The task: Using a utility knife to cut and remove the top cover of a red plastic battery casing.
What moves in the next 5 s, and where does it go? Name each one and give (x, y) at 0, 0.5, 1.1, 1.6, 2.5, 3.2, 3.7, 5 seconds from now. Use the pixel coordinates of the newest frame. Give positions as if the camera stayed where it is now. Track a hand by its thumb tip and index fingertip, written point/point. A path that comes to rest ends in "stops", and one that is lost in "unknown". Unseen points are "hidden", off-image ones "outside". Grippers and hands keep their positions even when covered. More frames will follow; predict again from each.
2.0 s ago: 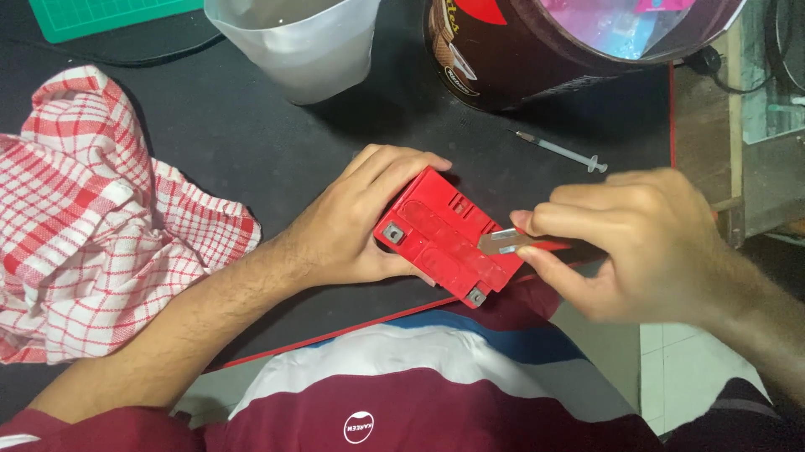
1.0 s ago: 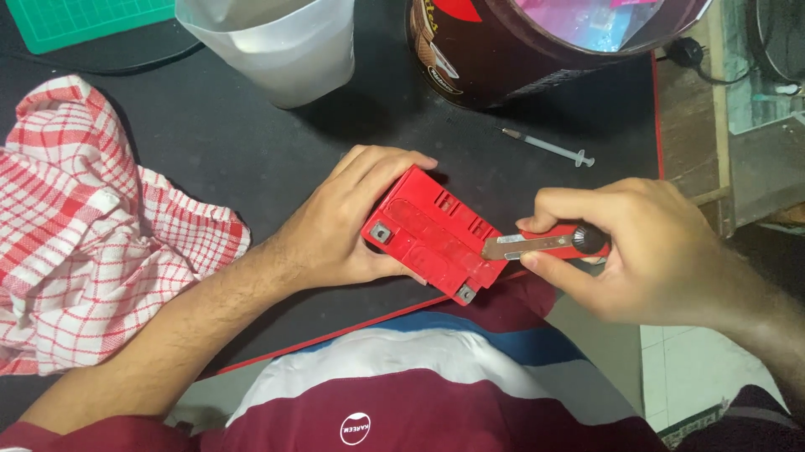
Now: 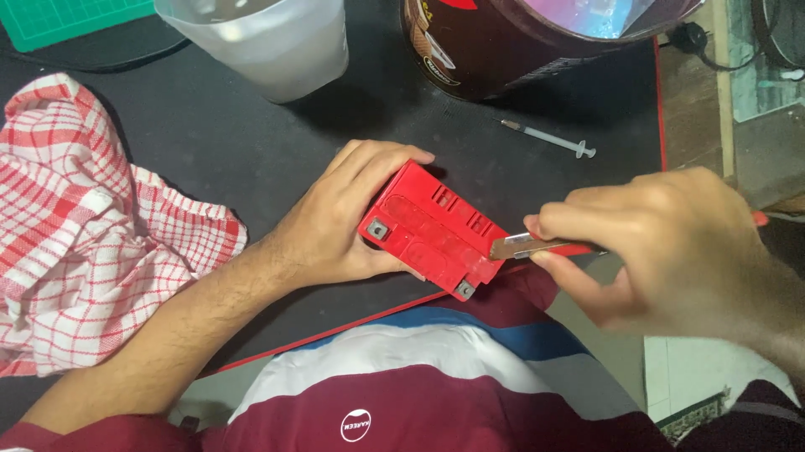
red-topped battery: (434, 230) (434, 229) (434, 229) (431, 213) stops
red utility knife: (585, 242) (578, 246) (581, 253) (598, 216) (587, 226) (591, 207) (591, 224) (584, 238)
left hand: (435, 273)/(427, 163) (436, 269)/(423, 167) (437, 270)/(422, 168) (438, 237)/(377, 167) (428, 240)/(370, 181) (427, 243)/(374, 180) (426, 237)/(374, 182) (422, 234)/(370, 188)
right hand: (546, 247)/(553, 244) (545, 235)/(560, 248) (547, 252)/(548, 244) (577, 207)/(600, 207) (554, 204)/(585, 271) (547, 223)/(572, 212) (567, 226)/(584, 228) (552, 248)/(572, 239)

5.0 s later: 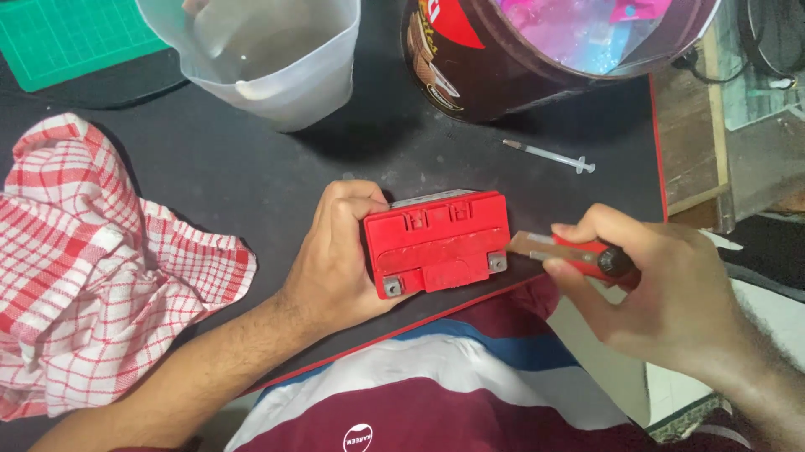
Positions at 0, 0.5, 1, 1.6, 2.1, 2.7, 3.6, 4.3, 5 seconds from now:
red-topped battery: (435, 242) (436, 241) (437, 245) (439, 244) (436, 257) (437, 258) (433, 264) stops
red utility knife: (590, 257) (581, 255) (588, 257) (588, 239) (557, 237) (535, 229) (537, 232) (520, 226) (511, 216)
left hand: (431, 259)/(380, 218) (430, 262)/(384, 218) (432, 265)/(385, 218) (438, 277)/(389, 216) (425, 291)/(404, 221) (422, 288)/(406, 217) (421, 294)/(405, 225) (425, 300)/(406, 225) (422, 294)/(406, 226)
right hand: (558, 268)/(578, 258) (545, 261)/(562, 260) (553, 262)/(568, 253) (574, 243)/(586, 234) (532, 244)/(538, 227) (512, 235)/(505, 223) (507, 250)/(520, 236) (499, 238)/(510, 222) (482, 248)/(496, 226)

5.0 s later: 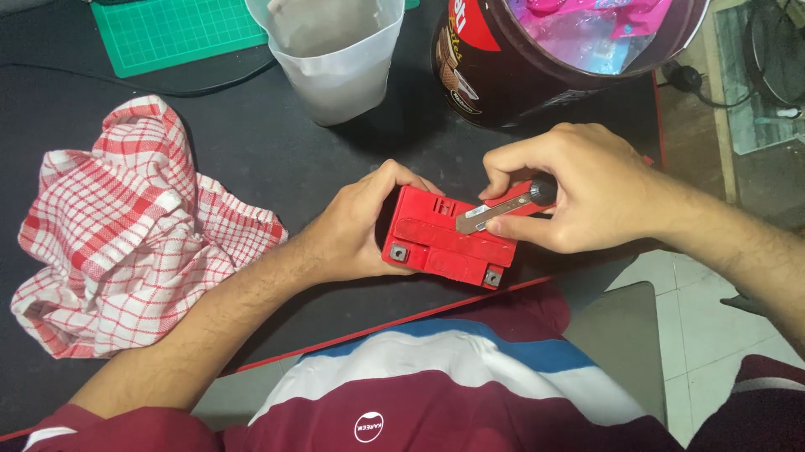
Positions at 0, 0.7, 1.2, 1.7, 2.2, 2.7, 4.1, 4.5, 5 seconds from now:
red utility knife: (521, 200) (503, 195) (497, 192) (505, 198) (519, 200) (540, 211) (590, 242) (588, 246) (595, 247)
right hand: (493, 228)/(507, 209) (483, 199)/(500, 193) (470, 224)/(486, 200) (488, 206)/(501, 196) (493, 227)/(506, 209) (525, 218)/(539, 209) (567, 251)/(590, 242) (559, 258)/(569, 249) (570, 260)/(586, 249)

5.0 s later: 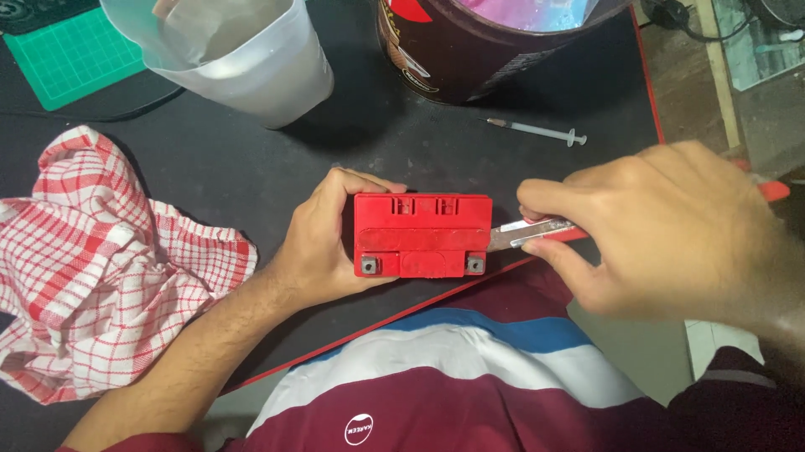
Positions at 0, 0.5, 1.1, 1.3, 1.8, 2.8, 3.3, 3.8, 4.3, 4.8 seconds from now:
red utility knife: (575, 226) (573, 218) (573, 228) (576, 222) (571, 239) (562, 247) (566, 255) (559, 255) (562, 253) (554, 261)
right hand: (549, 243)/(566, 229) (544, 229)/(562, 215) (542, 234)/(568, 231) (546, 225)/(570, 222) (541, 244)/(562, 236) (530, 253)/(543, 248) (530, 260)/(555, 249) (523, 263)/(543, 255) (527, 258)/(547, 248) (528, 261)/(556, 254)

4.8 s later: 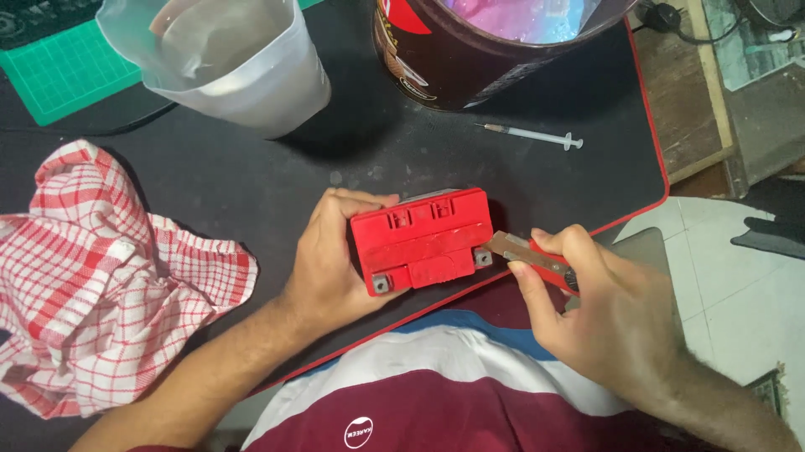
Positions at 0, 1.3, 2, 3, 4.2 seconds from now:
red utility knife: (551, 266) (534, 280) (522, 277) (533, 273) (553, 233)
left hand: (426, 274)/(379, 215) (429, 276)/(380, 224) (430, 276)/(376, 223) (425, 275)/(381, 224) (409, 272)/(378, 206)
right hand: (525, 267)/(552, 260) (505, 273)/(527, 263) (491, 275)/(520, 272) (507, 269)/(526, 264) (516, 226)/(537, 216)

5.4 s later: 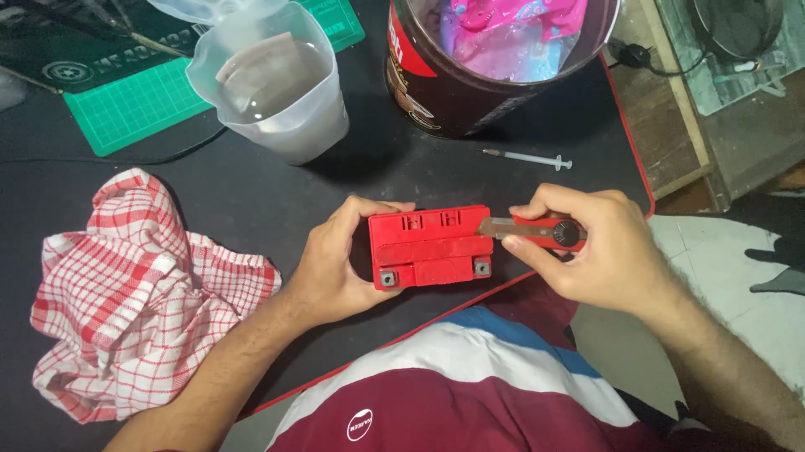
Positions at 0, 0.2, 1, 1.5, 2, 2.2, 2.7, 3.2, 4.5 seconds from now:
red-topped battery: (430, 246) (431, 249) (433, 234) (439, 239) (438, 262) (438, 262) (437, 262) (436, 261) (443, 266)
red utility knife: (547, 231) (549, 225) (528, 251) (570, 221) (530, 223) (519, 235) (513, 231) (517, 231) (519, 219)
left hand: (419, 277)/(394, 217) (414, 277)/(393, 221) (401, 249)/(388, 193) (455, 342)/(382, 172) (426, 325)/(430, 187) (430, 324)/(425, 176) (431, 320)/(420, 176) (435, 321)/(420, 176) (437, 322)/(434, 185)
right hand: (510, 241)/(536, 231) (513, 240)/(533, 222) (505, 262)/(514, 231) (540, 233)/(555, 201) (511, 242)/(508, 208) (498, 252)/(492, 230) (484, 248)/(500, 225) (483, 249)/(495, 227) (493, 236)/(513, 213)

